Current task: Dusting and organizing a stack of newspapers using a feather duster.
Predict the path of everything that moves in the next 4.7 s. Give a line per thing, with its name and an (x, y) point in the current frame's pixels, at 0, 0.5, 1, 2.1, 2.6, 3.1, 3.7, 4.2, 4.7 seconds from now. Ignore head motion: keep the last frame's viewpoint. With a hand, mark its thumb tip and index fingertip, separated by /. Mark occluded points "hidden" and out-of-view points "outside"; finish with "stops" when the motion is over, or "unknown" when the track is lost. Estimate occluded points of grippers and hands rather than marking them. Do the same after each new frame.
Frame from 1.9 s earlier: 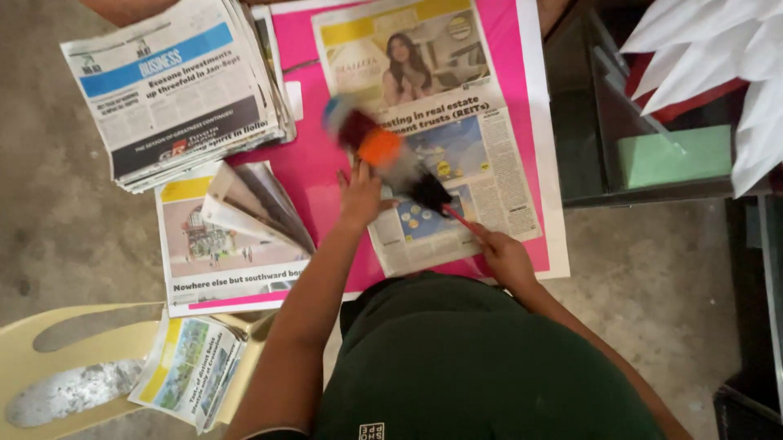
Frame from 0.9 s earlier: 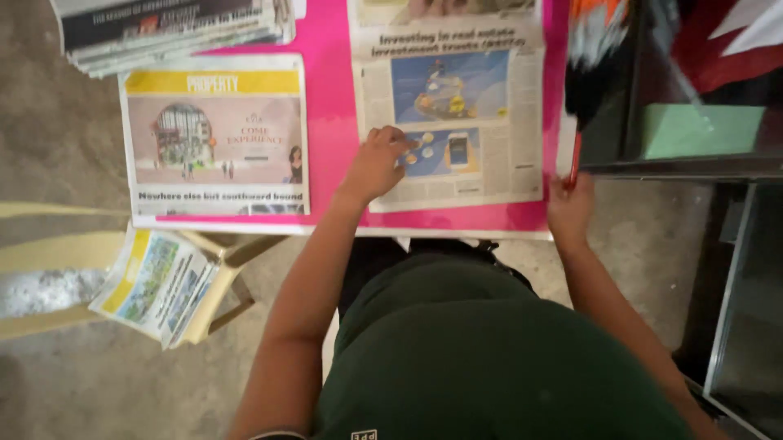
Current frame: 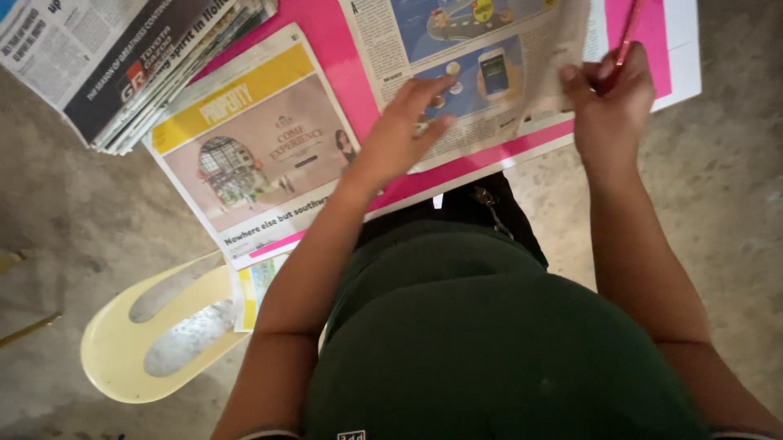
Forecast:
multicolored feather duster: (630, 27) (557, 54) (565, 36) outside outside outside outside (316, 94) outside
newspaper with real estate investing headline: (471, 55) (447, 86) (379, 87) (345, 51) (361, 30) (354, 21) (374, 8) (390, 0) (393, 1)
left hand: (451, 120)/(455, 84) (434, 100)/(423, 51) (238, 78)/(226, 58) (236, 194)/(231, 188) (243, 196)/(246, 189) (193, 126)/(192, 130) (228, 114)/(228, 113) (233, 112)/(244, 113) (224, 93)/(230, 97)
right hand: (571, 75)/(603, 72) (513, 90)/(537, 95) (530, 91)/(565, 62) (524, 53)/(522, 56) (605, 70)/(610, 53) (518, 75)/(512, 47) (476, 44)/(471, 23) (465, 118)/(437, 89) (615, 44)/(641, 41)

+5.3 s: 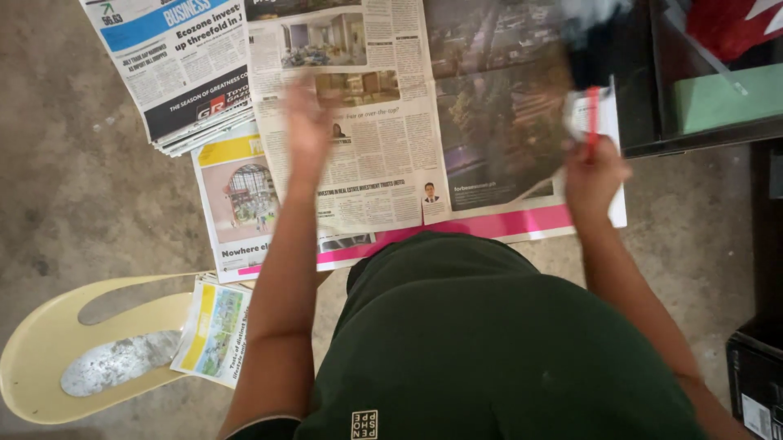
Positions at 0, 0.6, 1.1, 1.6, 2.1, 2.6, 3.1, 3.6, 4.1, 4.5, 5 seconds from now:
multicolored feather duster: (595, 43) (496, 53) (526, 69) (404, 68) (405, 147) (626, 70) (615, 54) (525, 60) (443, 47) (386, 127) (578, 34)
left hand: (334, 99)/(316, 70) (301, 131)/(290, 129) (282, 161)/(279, 161) (284, 159)/(274, 153) (277, 155)/(276, 162) (279, 150)/(275, 154) (262, 140)/(240, 131) (410, 121)/(409, 106) (379, 129)/(381, 114) (298, 160)/(257, 137) (287, 170)/(277, 177)
right hand: (573, 143)/(577, 150) (523, 165)/(514, 175) (560, 170)/(562, 165) (489, 160)/(480, 126) (509, 202)/(505, 200) (606, 176)/(617, 177) (613, 166)/(615, 172) (585, 150)/(586, 161) (479, 177)/(481, 166) (486, 191)/(474, 180) (575, 145)/(579, 116)

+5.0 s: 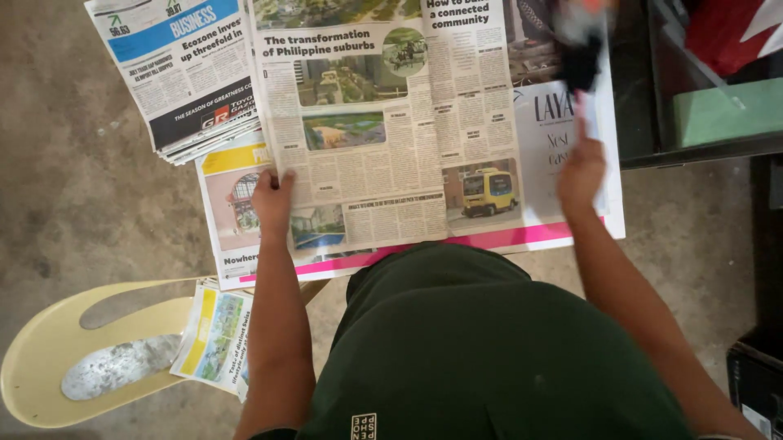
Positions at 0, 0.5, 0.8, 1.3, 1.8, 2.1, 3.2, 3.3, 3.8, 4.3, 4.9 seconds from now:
multicolored feather duster: (579, 43) (569, 34) (409, 146) (669, 93) (650, 83) (686, 63) (592, 70) (596, 70) (602, 72) (581, 64) (648, 75)
left hand: (292, 175)/(282, 182) (283, 178)/(281, 188) (284, 174)/(282, 184) (287, 169)/(284, 174) (286, 164)/(281, 171) (293, 158)/(272, 143) (504, 170)/(505, 140) (496, 167)/(493, 138) (502, 180)/(500, 149) (498, 189)/(485, 159) (435, 154)/(435, 132)
right hand: (576, 151)/(580, 123) (561, 148)/(560, 138) (513, 213)/(500, 197) (613, 195)/(633, 201) (588, 188)/(616, 183) (607, 172)/(620, 176) (499, 200)/(535, 192) (509, 195)/(540, 195) (510, 194)/(540, 197) (502, 188)/(532, 190) (563, 185)/(580, 173)

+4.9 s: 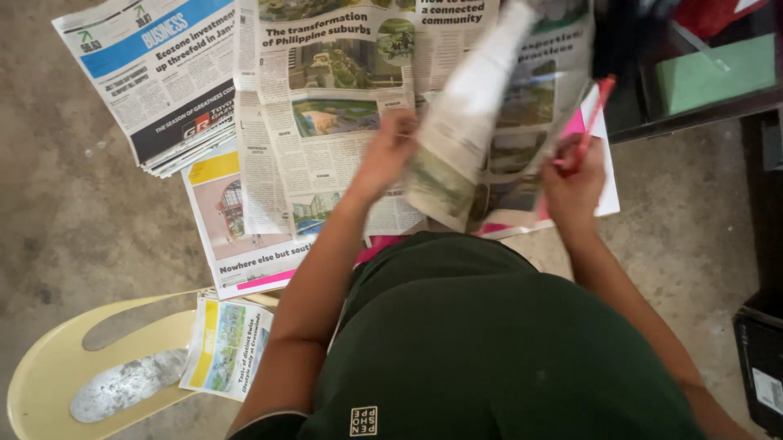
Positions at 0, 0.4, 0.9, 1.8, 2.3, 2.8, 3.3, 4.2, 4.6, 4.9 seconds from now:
multicolored feather duster: (621, 43) (629, 36) (485, 56) (352, 95) (434, 82) (536, 112) (643, 83) (618, 50) (613, 45) (594, 48)
newspaper with real estate investing headline: (416, 104) (428, 102) (432, 102) (437, 102) (433, 101) (432, 114) (438, 115) (437, 109) (426, 111) (421, 109)
left hand: (415, 144)/(413, 121) (273, 176)/(269, 164) (286, 154)/(267, 154) (295, 170)/(291, 168) (284, 168)/(291, 172) (279, 162)/(286, 164) (280, 155)/(288, 161) (293, 128)/(276, 111) (504, 139)/(500, 123) (514, 159)/(511, 131)
right hand: (546, 163)/(561, 150) (609, 164)/(613, 171) (517, 172)/(519, 170) (461, 152)/(448, 136) (509, 185)/(510, 187) (555, 229)/(559, 220) (625, 186)/(649, 173) (619, 154)/(623, 158) (532, 158)/(559, 145) (506, 184)/(532, 163)

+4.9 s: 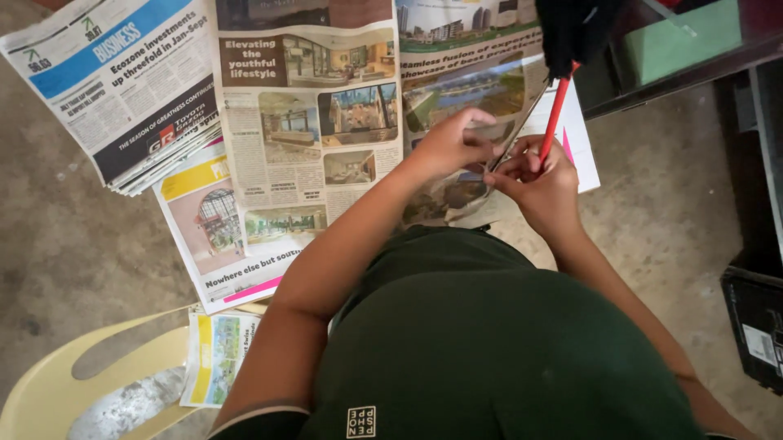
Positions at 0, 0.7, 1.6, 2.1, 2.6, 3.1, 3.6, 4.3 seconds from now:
multicolored feather duster: (573, 31) (532, 40) (627, 16) (481, 45) (530, 30) (514, 50) (370, 93) (387, 117)
newspaper with real estate investing headline: (401, 104) (402, 107) (397, 103) (420, 79) (432, 82) (429, 83) (425, 93) (412, 91)
left hand: (499, 149)/(494, 120) (488, 156)/(467, 125) (260, 172)/(252, 178) (266, 143)/(262, 143) (273, 158)/(251, 153) (291, 163)/(283, 158) (298, 159)/(275, 142) (279, 166)/(231, 129)
right hand: (492, 176)/(517, 152) (502, 179)/(510, 140) (602, 119)/(610, 121) (527, 137)/(526, 139) (543, 137)/(540, 135) (553, 157)/(552, 123) (473, 166)/(459, 139) (486, 183)/(484, 175)

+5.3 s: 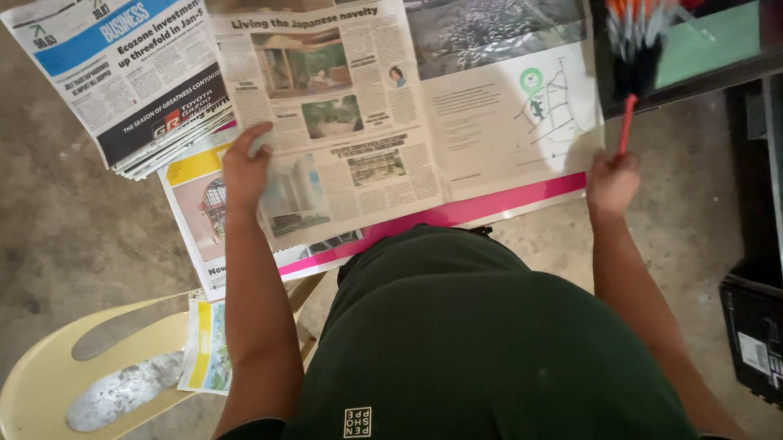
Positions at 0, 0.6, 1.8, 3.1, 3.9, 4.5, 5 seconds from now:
multicolored feather duster: (636, 43) (611, 21) (361, 165) (373, 157) (588, 34) (528, 18) (497, 26)
left hand: (269, 150)/(268, 125) (268, 133)/(250, 104) (271, 164)/(257, 166) (271, 166)/(266, 160) (258, 148)/(234, 135) (427, 146)/(428, 129) (443, 137)/(438, 109)
right hand: (603, 155)/(613, 159) (588, 144)/(599, 154) (482, 224)/(455, 191) (494, 203)/(488, 197) (567, 149)/(584, 149) (496, 143)/(513, 151) (466, 166)/(496, 176)

